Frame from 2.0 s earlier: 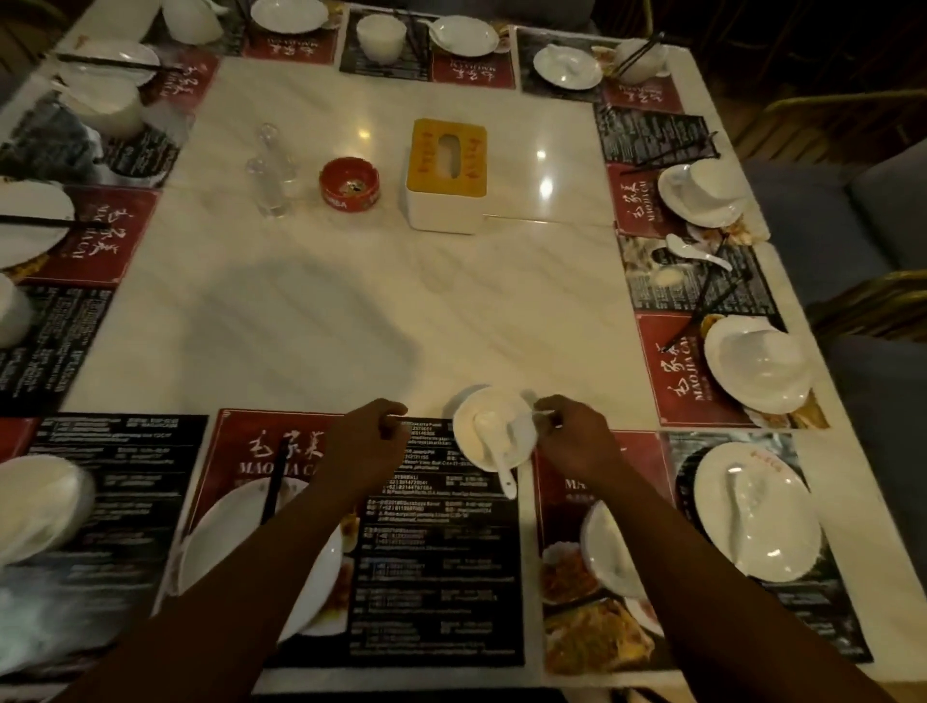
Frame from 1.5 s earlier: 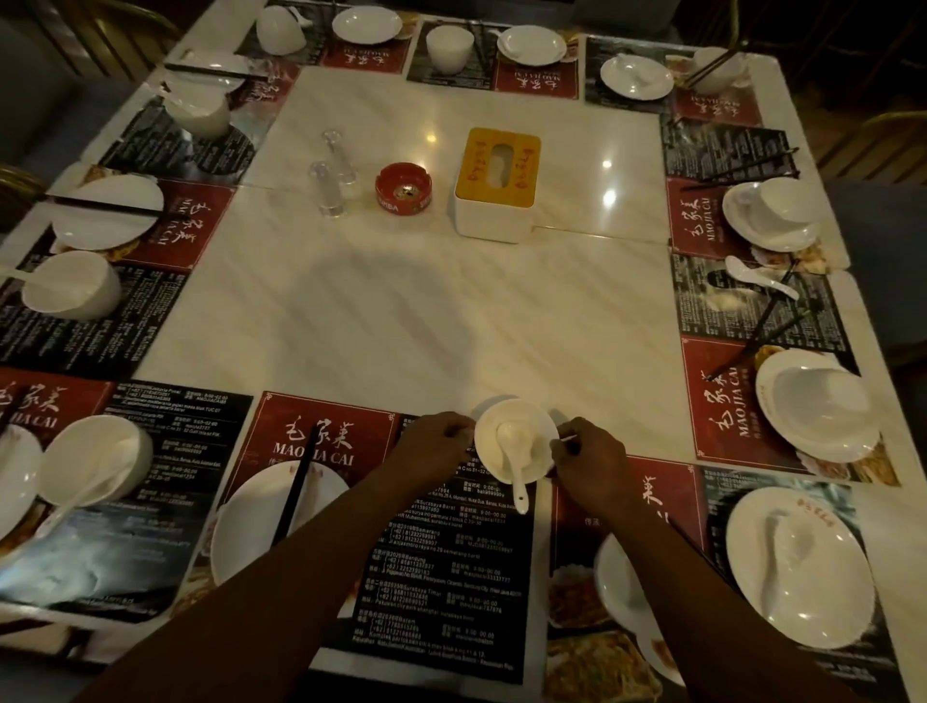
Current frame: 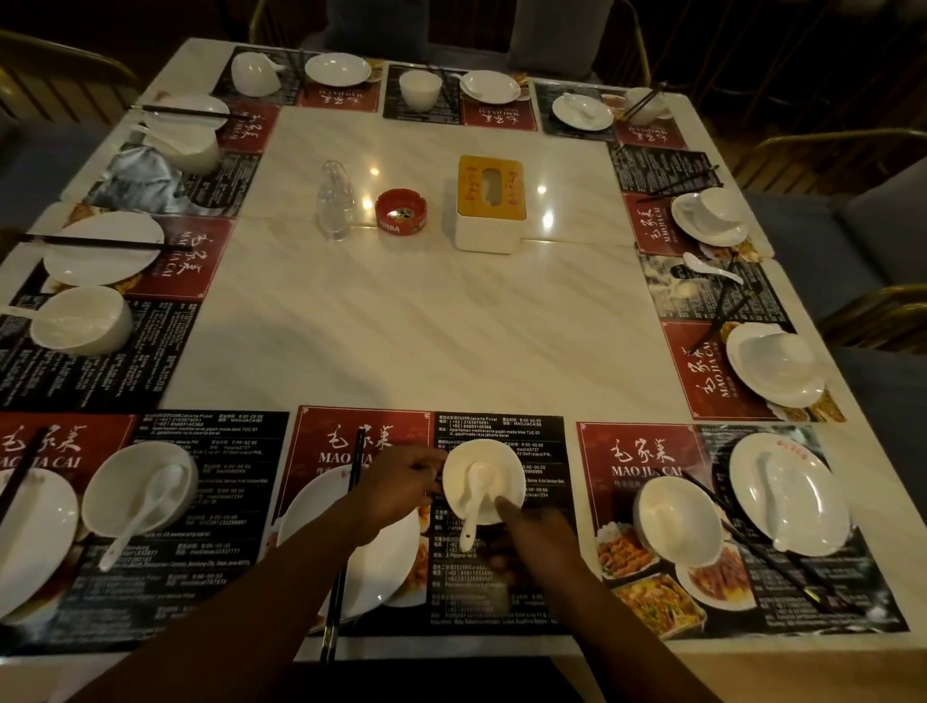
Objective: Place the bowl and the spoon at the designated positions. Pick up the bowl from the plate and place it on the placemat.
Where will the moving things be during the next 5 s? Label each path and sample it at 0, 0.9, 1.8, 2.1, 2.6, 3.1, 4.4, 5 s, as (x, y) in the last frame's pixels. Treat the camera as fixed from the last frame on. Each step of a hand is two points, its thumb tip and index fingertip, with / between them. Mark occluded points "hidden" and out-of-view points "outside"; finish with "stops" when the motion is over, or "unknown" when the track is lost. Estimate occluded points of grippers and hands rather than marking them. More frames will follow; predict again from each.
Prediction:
small white bowl: (678, 520) (678, 520) (678, 520) (678, 520) (678, 520) (678, 520) (678, 520) (695, 455)
left hand: (428, 474)/(450, 459) (443, 479)/(449, 454) (445, 481)/(451, 452) (443, 477)/(450, 452) (442, 479)/(451, 454) (485, 413)/(495, 406) (645, 465)/(636, 458) (655, 442)/(660, 425)
right hand: (494, 501)/(499, 520) (522, 503)/(516, 524) (488, 536)/(489, 535) (499, 509)/(501, 522) (527, 498)/(515, 489) (613, 454)/(606, 459) (743, 479)/(733, 476) (719, 449)/(698, 433)

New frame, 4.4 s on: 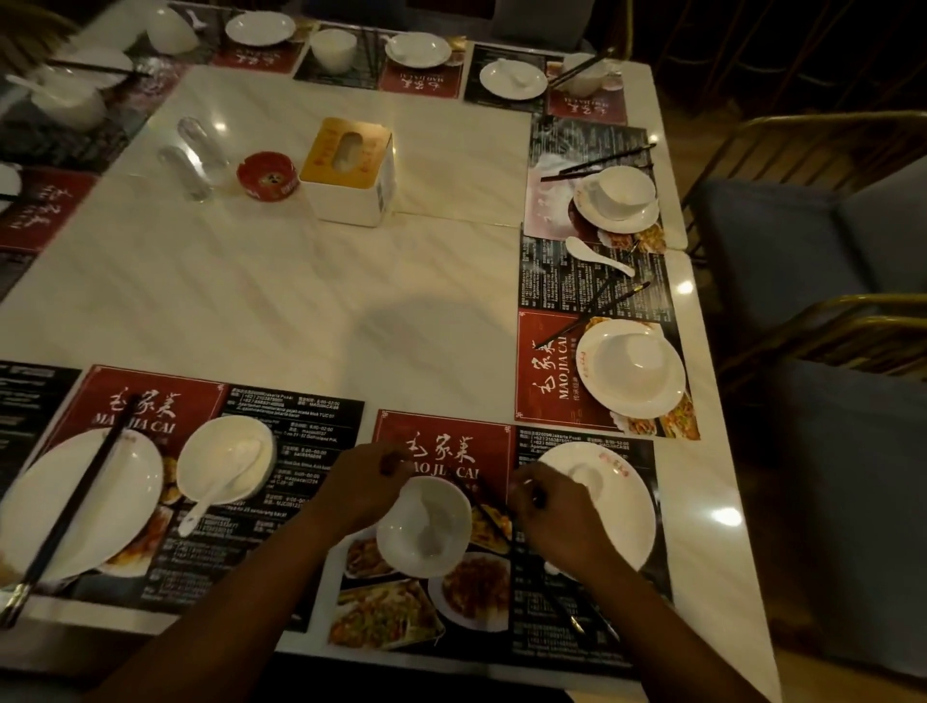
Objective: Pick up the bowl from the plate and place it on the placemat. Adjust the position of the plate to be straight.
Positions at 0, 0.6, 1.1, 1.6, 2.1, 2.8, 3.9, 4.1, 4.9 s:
small white bowl: (424, 526) (456, 457) (492, 418) stops
white soup spoon: (584, 486) (584, 486) (584, 486) (584, 486) (571, 509) (543, 416) (512, 421) stops
white plate with red lettering: (597, 507) (597, 507) (597, 507) (597, 507) (597, 507) (597, 507) (590, 512) (589, 512) (465, 570)
left hand: (410, 461)/(413, 453) (418, 437)/(429, 420) (457, 427)/(461, 394) (482, 414)/(486, 398) (511, 510)/(517, 499) (479, 513)/(486, 501) (529, 505)/(521, 500) (534, 500)/(527, 502) (426, 515)/(431, 495)
right hand: (514, 490)/(505, 484) (496, 454)/(484, 433) (525, 416)/(521, 403) (592, 444)/(591, 438) (553, 515)/(579, 500) (567, 417)/(563, 414) (629, 475)/(629, 465) (633, 501)/(637, 481) (520, 526)/(505, 510)

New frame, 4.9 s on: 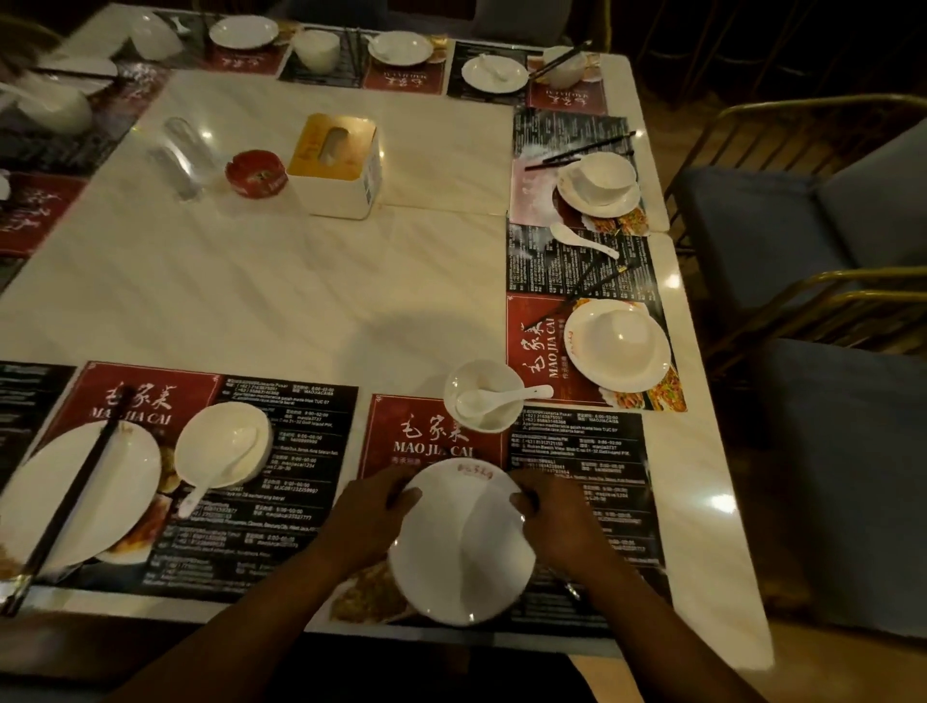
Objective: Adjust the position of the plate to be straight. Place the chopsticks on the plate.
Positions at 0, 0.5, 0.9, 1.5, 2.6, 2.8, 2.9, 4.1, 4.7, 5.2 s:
white plate with red lettering: (462, 541) (427, 544) (431, 533) stops
black chopstick with gold end: (524, 529) (524, 529) (524, 529) (524, 529) (515, 514) (482, 534) (464, 544) (425, 531) stops
black chopstick with gold end: (559, 547) (559, 547) (559, 547) (559, 547) (559, 547) (559, 547) (559, 547) (447, 532) (431, 529) (430, 530)
left hand: (422, 491)/(426, 472) (380, 505)/(380, 498) (381, 497)/(387, 482) (378, 502)/(386, 483) (423, 484)/(421, 471) (437, 475)/(439, 472) (437, 470)/(439, 467) (429, 467)/(424, 479) (404, 469)/(400, 462) (394, 479)/(399, 467)
right hand: (514, 497)/(500, 483) (481, 505)/(474, 495) (487, 491)/(485, 483) (487, 534)/(493, 529) (522, 539)/(525, 517) (485, 546)/(486, 537) (460, 549)/(462, 546) (447, 547)/(449, 553) (417, 545)/(434, 545) (415, 543)/(431, 544)

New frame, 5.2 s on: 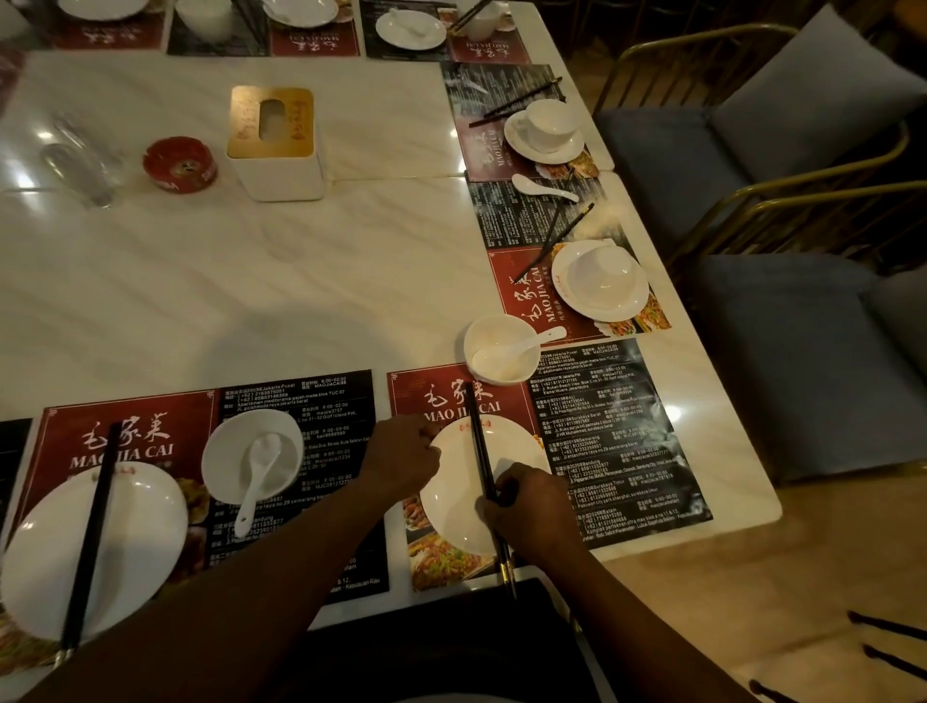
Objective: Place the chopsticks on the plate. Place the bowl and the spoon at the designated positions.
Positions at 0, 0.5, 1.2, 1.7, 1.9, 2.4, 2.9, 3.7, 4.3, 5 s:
small white bowl: (501, 349) (501, 349) (501, 349) (502, 349) (502, 349) (557, 366) (581, 403) (592, 411) stops
white soup spoon: (521, 345) (521, 345) (521, 345) (516, 346) (514, 349) (573, 375) (594, 421) (604, 430) stops
left hand: (435, 448)/(436, 436) (435, 449)/(436, 440) (437, 412)/(435, 401) (481, 368)/(482, 364) (489, 370)/(499, 369) (528, 373)/(538, 348) (548, 406)/(553, 388) (561, 414)/(556, 389) (563, 422)/(557, 396) (571, 424)/(565, 400)
right hand: (478, 499)/(494, 496) (478, 500)/(494, 495) (568, 394)/(562, 397) (530, 299)/(521, 311) (510, 312)/(520, 330) (592, 345)/(576, 346) (626, 399)/(612, 392) (633, 447)/(631, 446) (625, 454)/(623, 445) (633, 404)/(619, 402)

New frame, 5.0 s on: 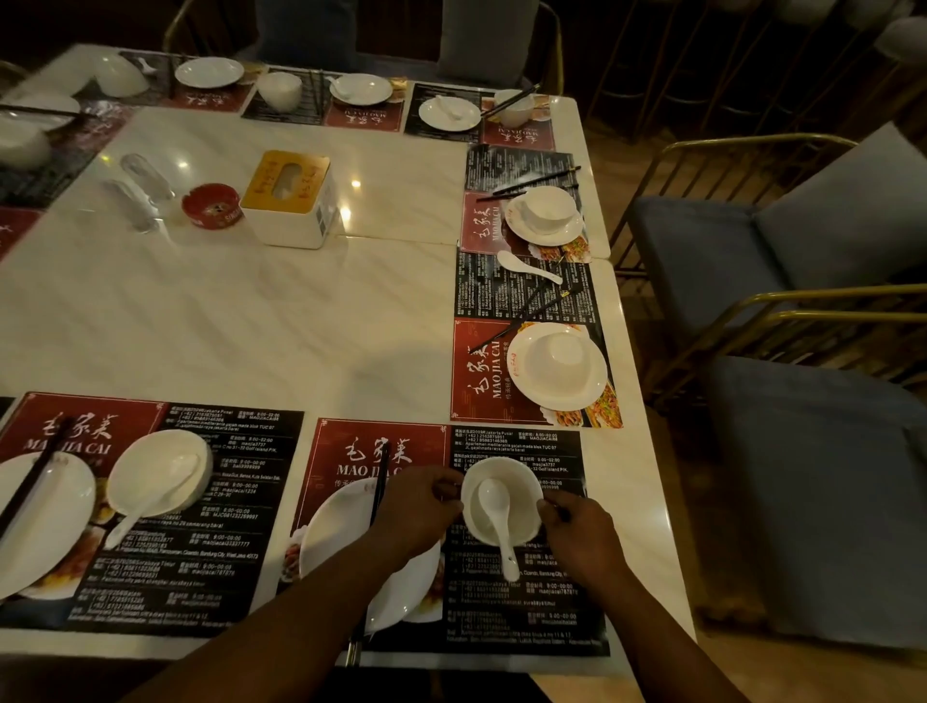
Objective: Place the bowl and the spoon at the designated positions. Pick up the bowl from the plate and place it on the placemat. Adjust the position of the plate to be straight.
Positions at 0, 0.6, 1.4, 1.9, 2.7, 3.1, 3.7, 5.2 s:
white soup spoon: (500, 526) (500, 526) (499, 528) (497, 536) (495, 549) stops
small white bowl: (559, 359) (559, 359) (559, 359) (559, 359) (559, 359) (559, 359) (568, 361) (466, 295)
left hand: (466, 509)/(468, 482) (464, 510)/(467, 481) (404, 424)/(409, 408) (538, 407)/(536, 398) (544, 366)/(530, 352) (529, 350)/(537, 350) (564, 370)/(544, 371) (530, 374)/(504, 381)
right hand: (542, 503)/(532, 496) (506, 562)/(521, 531) (541, 492)/(532, 499) (646, 468)/(636, 462) (599, 299)/(588, 299) (552, 271)/(554, 272) (594, 361)/(536, 356) (466, 277)/(456, 283)

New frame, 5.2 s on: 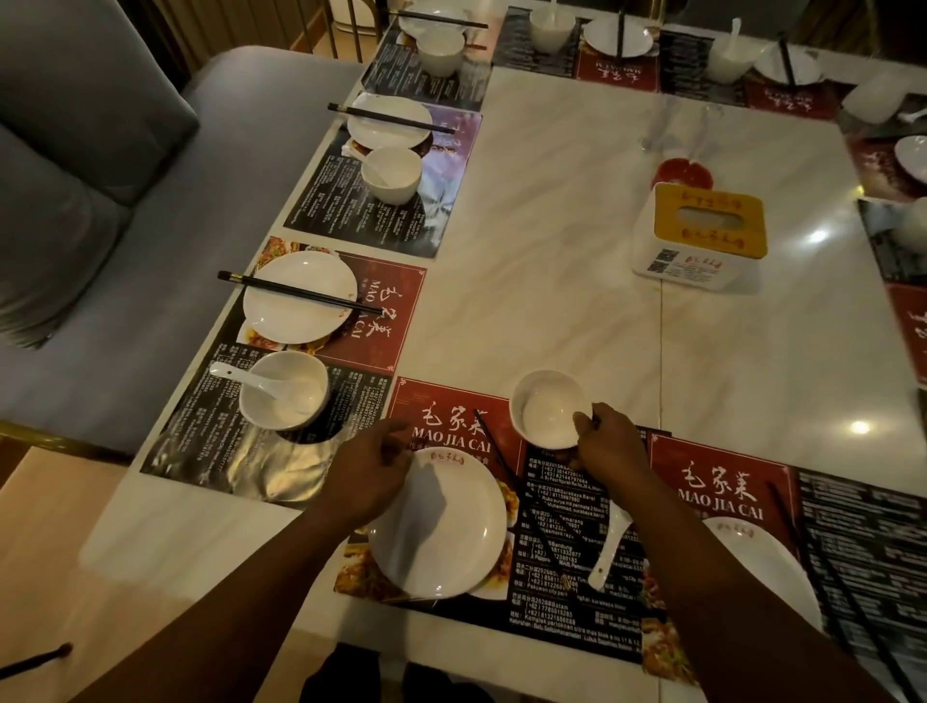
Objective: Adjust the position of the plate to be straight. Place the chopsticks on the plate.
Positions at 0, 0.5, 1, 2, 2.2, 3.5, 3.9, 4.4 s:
white soup spoon: (613, 539) (613, 539) (613, 539) (616, 523) (616, 516) (550, 428) stops
black chopstick with gold end: (516, 483) (516, 483) (516, 483) (516, 483) (516, 483) (516, 483) (522, 492) (473, 489)
left hand: (409, 450)/(409, 419) (380, 485)/(386, 470) (378, 495)/(388, 483) (442, 476)/(445, 453) (449, 472)/(452, 450) (448, 468)/(449, 446) (482, 491)/(485, 479) (472, 472)/(476, 470)
right hand: (580, 413)/(582, 410) (517, 518)/(516, 517) (498, 544)/(502, 529) (596, 530)/(616, 533) (603, 526)/(620, 528) (589, 433)/(591, 452) (542, 554)/(546, 541) (506, 558)/(510, 555)

